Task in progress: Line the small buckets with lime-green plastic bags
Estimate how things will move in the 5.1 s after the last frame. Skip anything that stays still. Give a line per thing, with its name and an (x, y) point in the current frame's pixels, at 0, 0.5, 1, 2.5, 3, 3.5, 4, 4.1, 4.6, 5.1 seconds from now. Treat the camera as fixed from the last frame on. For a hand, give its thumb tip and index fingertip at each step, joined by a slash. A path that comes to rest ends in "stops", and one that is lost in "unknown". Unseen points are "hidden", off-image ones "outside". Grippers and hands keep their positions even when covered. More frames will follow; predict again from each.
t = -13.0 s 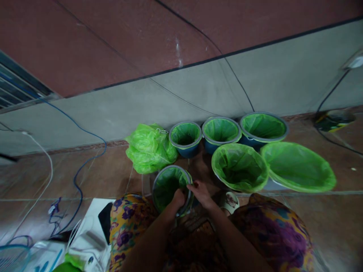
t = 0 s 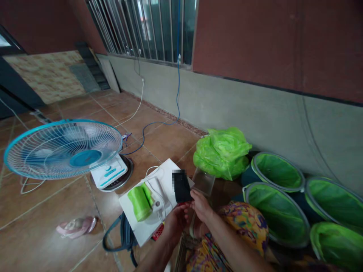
black smartphone: (190, 193) (208, 201) (240, 209) (281, 225) stops
left hand: (183, 207)/(185, 205) (200, 195)/(225, 204) (238, 202)/(268, 227) (278, 215)/(314, 241) stops

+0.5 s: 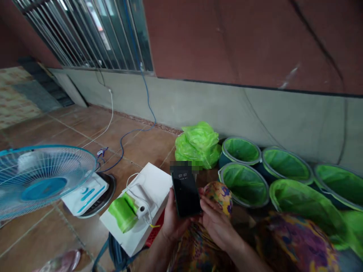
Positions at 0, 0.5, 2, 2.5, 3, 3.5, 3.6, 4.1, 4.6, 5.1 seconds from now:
black smartphone: (185, 191) (211, 189) (243, 192) stops
left hand: (174, 187)/(196, 188) (204, 183)/(229, 196) (237, 184)/(261, 195) stops
right hand: (202, 201)/(196, 194) (242, 213)/(228, 218) (269, 195)/(267, 202) (267, 195)/(264, 200) stops

